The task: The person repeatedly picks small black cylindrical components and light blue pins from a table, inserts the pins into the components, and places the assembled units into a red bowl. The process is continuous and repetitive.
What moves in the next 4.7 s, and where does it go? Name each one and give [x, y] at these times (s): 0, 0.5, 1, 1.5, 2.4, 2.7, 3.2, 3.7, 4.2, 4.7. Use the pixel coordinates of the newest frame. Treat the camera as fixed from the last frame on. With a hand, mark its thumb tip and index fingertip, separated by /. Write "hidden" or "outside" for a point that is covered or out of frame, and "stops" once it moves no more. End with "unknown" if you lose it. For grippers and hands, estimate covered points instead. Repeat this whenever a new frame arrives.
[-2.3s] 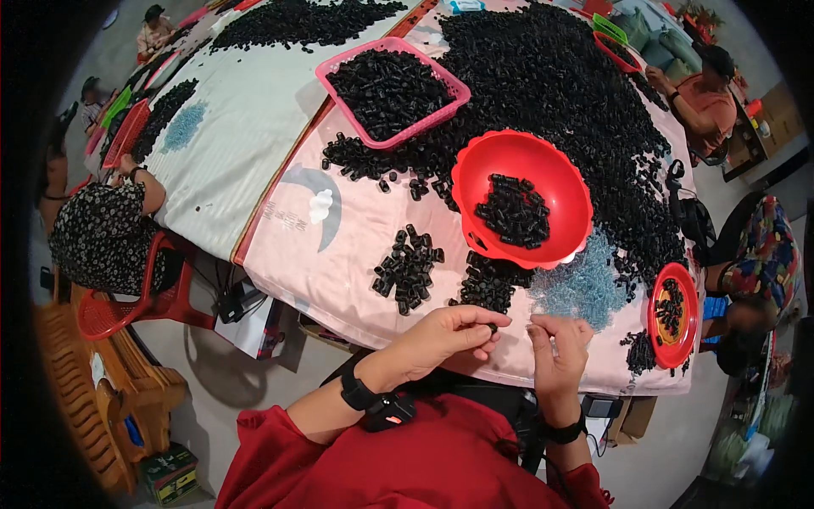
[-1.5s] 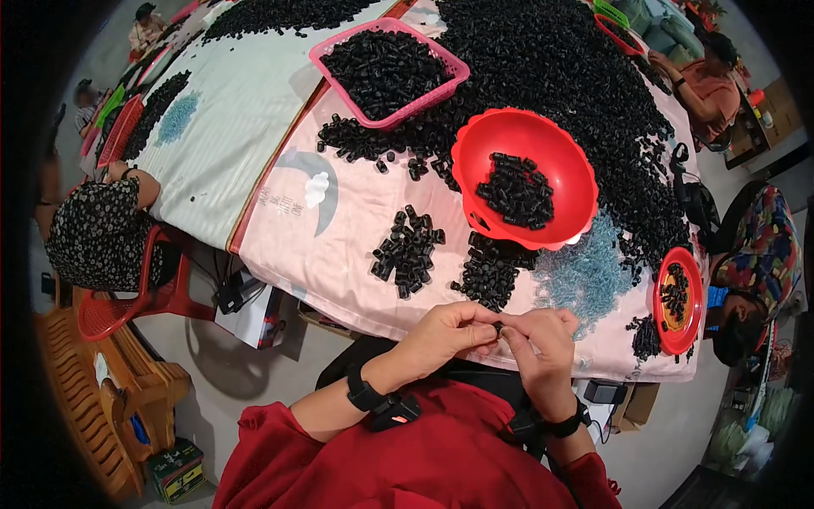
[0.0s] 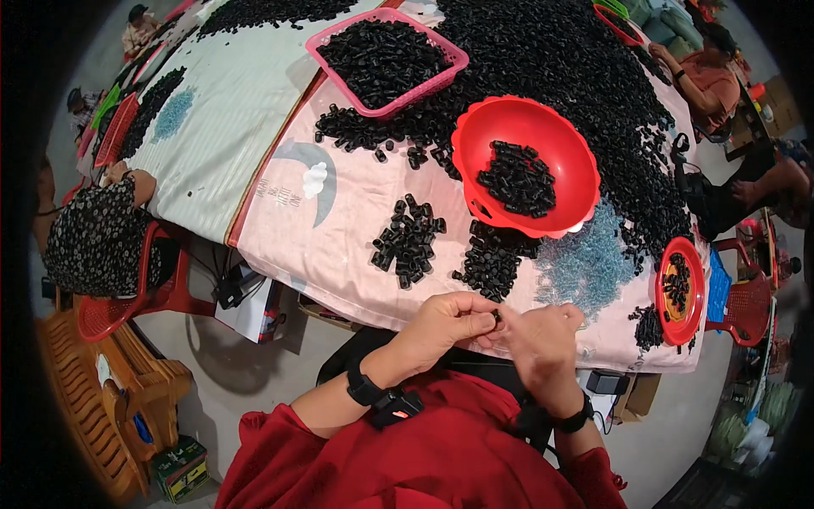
black cylindrical component: [495, 316] [477, 289] [477, 293] [496, 317] [502, 324] stops
small black cap: hidden [493, 293] [505, 290] [522, 317] [525, 322] [522, 321] [511, 322] stops
left hand: [491, 316]/[501, 312] [470, 293]/[482, 285] [470, 298]/[484, 290] [488, 317]/[502, 312] [493, 324]/[507, 319] stops
right hand: [512, 327]/[510, 305] [504, 310]/[499, 299] [515, 296]/[515, 289] [529, 314]/[520, 304] [531, 321]/[525, 308] [528, 318]/[521, 308] [511, 323]/[510, 310] stops

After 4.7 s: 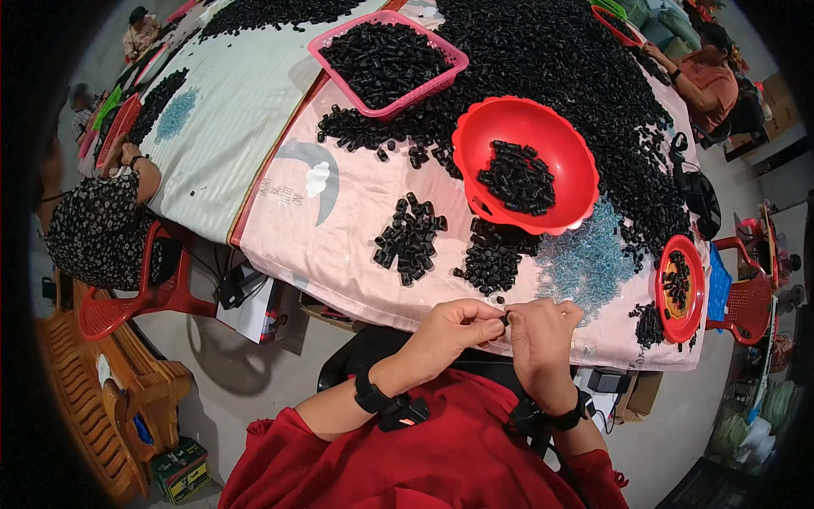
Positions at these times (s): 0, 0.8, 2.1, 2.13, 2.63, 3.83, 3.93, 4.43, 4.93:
left hand: [498, 322]/[506, 320] [499, 318]/[504, 328] [503, 323]/[506, 335] [503, 324]/[506, 336] [505, 323]/[507, 339] [470, 242]/[472, 250] [477, 244]/[468, 248] [471, 242]/[474, 236] [470, 246]/[463, 234]
right hand: [513, 317]/[512, 310] [495, 336]/[509, 311] [501, 338]/[514, 326] [501, 337]/[515, 327] [500, 343]/[512, 333] [550, 296]/[549, 295] [552, 297]/[551, 297] [548, 306]/[548, 306] [546, 305]/[546, 297]

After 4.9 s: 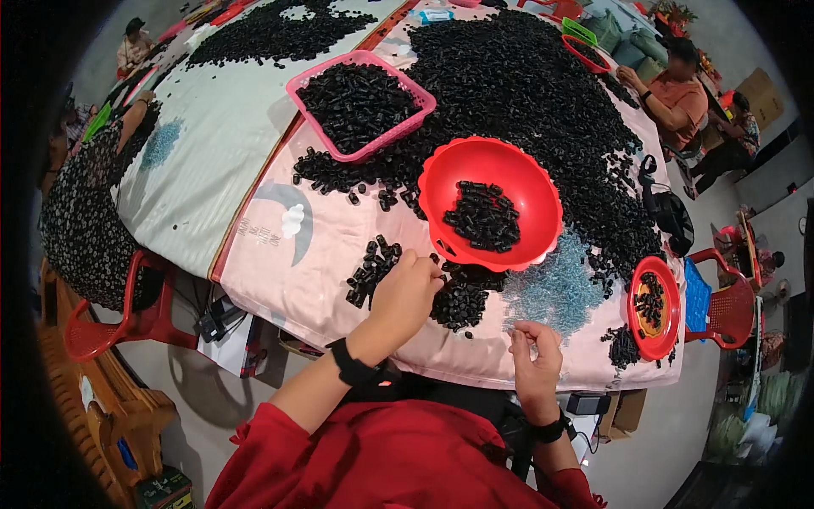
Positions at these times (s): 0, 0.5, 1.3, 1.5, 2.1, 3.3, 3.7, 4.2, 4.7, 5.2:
small black cap: [468, 335] [468, 335] [468, 335] [468, 335] [468, 335] [468, 335] [468, 335] [477, 336] [484, 336] [497, 343]
left hand: [438, 284]/[431, 273] [461, 349]/[466, 349] [464, 349]/[480, 343] [464, 343]/[475, 336] [466, 352]/[475, 343] [473, 356]/[476, 347] [470, 352]/[473, 346] [460, 343]/[462, 334] [452, 344]/[458, 338] [461, 349]/[470, 346]
right hand: [515, 336]/[514, 328] [500, 350]/[499, 342] [503, 348]/[503, 341] [498, 351]/[499, 343] [486, 354]/[487, 348] [486, 349]/[486, 343] [484, 356]/[477, 344] [491, 342]/[494, 327] [480, 343]/[483, 333] [499, 348]/[497, 335]

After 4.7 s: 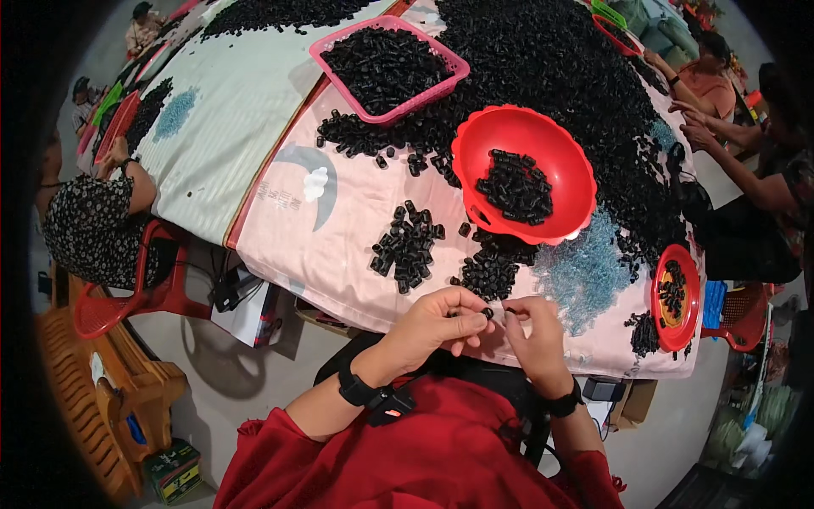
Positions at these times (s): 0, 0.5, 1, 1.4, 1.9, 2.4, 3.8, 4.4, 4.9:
black cylindrical component: [487, 313] [496, 321] [501, 327] [503, 328] [502, 327] [504, 326] [506, 332] [500, 334] [499, 336]
small black cap: [510, 312] [526, 319] [520, 323] [511, 323] [507, 325] [508, 321] [510, 328] [503, 331] [502, 333]
left hand: [480, 318]/[486, 312] [490, 324]/[498, 321] [497, 335]/[501, 325] [497, 337]/[500, 328] [497, 337]/[500, 331] [497, 330]/[502, 330] [494, 336]/[496, 332] [492, 331]/[493, 338] [497, 328]/[496, 333]
right hand: [506, 318]/[510, 308] [528, 324]/[528, 311] [523, 326]/[523, 314] [517, 328]/[516, 315] [511, 331]/[508, 315] [497, 346]/[509, 312] [515, 333]/[515, 326] [497, 351]/[505, 324] [491, 350]/[504, 324]

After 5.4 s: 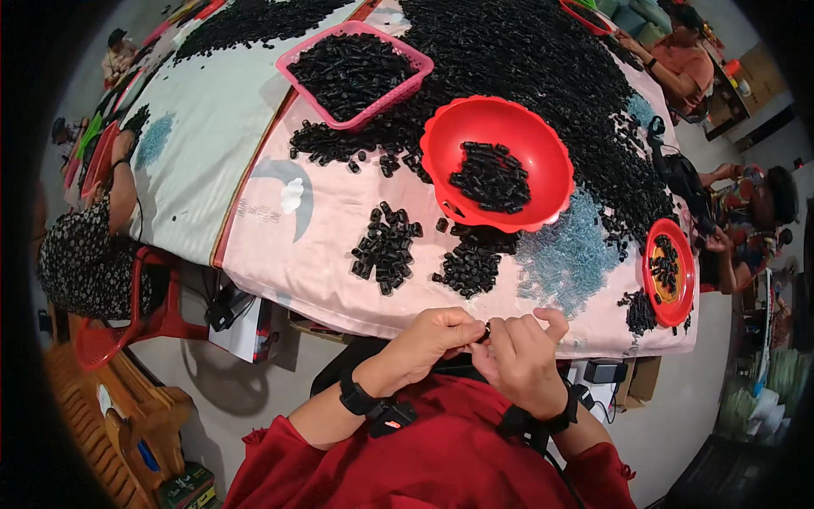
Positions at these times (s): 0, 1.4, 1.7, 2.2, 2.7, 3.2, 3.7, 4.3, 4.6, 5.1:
black cylindrical component: [486, 331] [471, 316] [465, 308] hidden hidden hidden hidden hidden hidden hidden
small black cap: [488, 327] [474, 312] [468, 304] hidden hidden hidden hidden hidden hidden hidden
left hand: [482, 323]/[482, 338] [467, 309]/[482, 308] [459, 290]/[475, 305] [484, 190]/[486, 187] [492, 189]/[492, 182] [447, 320]/[453, 322] [395, 288]/[381, 274] [407, 281]/[386, 265] [422, 274]/[424, 259] [433, 266]/[424, 261]
right hand: [479, 346]/[487, 330] [566, 258]/[569, 238] [548, 275]/[547, 257] [565, 287]/[564, 273] [564, 284]/[564, 266] [549, 269]/[552, 260] [565, 272]/[566, 262] [505, 300]/[507, 293] [506, 296]/[507, 290] [504, 293]/[506, 287]

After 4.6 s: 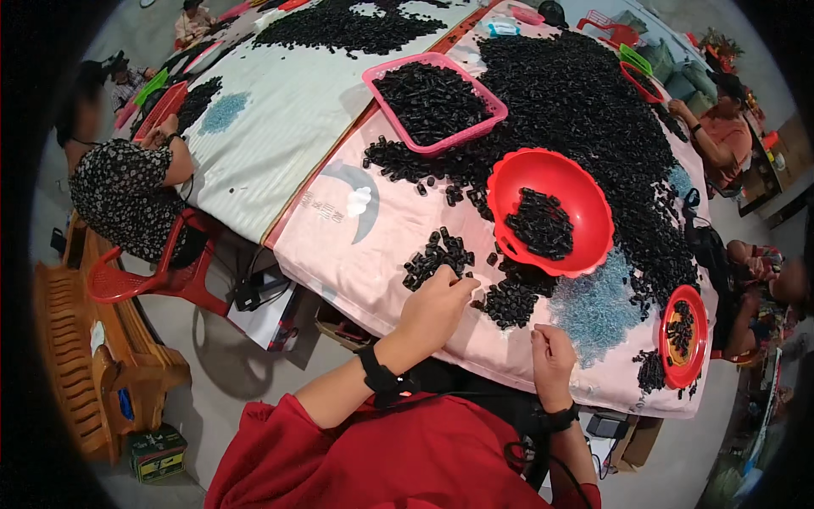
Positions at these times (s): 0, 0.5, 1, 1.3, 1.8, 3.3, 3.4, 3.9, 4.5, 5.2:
left hand: [465, 300]/[470, 286] [476, 295]/[469, 288] [470, 296]/[466, 293] [472, 297]/[467, 294] [476, 283]/[476, 270] [485, 325]/[483, 319] [482, 348]/[487, 349] [484, 384]/[501, 383] [489, 389]/[503, 379] [490, 394]/[499, 383]
right hand: [535, 335]/[537, 329] [534, 332]/[536, 327] [530, 330]/[535, 326] [531, 330]/[535, 326] [536, 323]/[540, 316] [504, 347]/[504, 338] [522, 354]/[523, 344] [516, 394]/[519, 384] [519, 395]/[523, 388] [505, 400]/[508, 393]

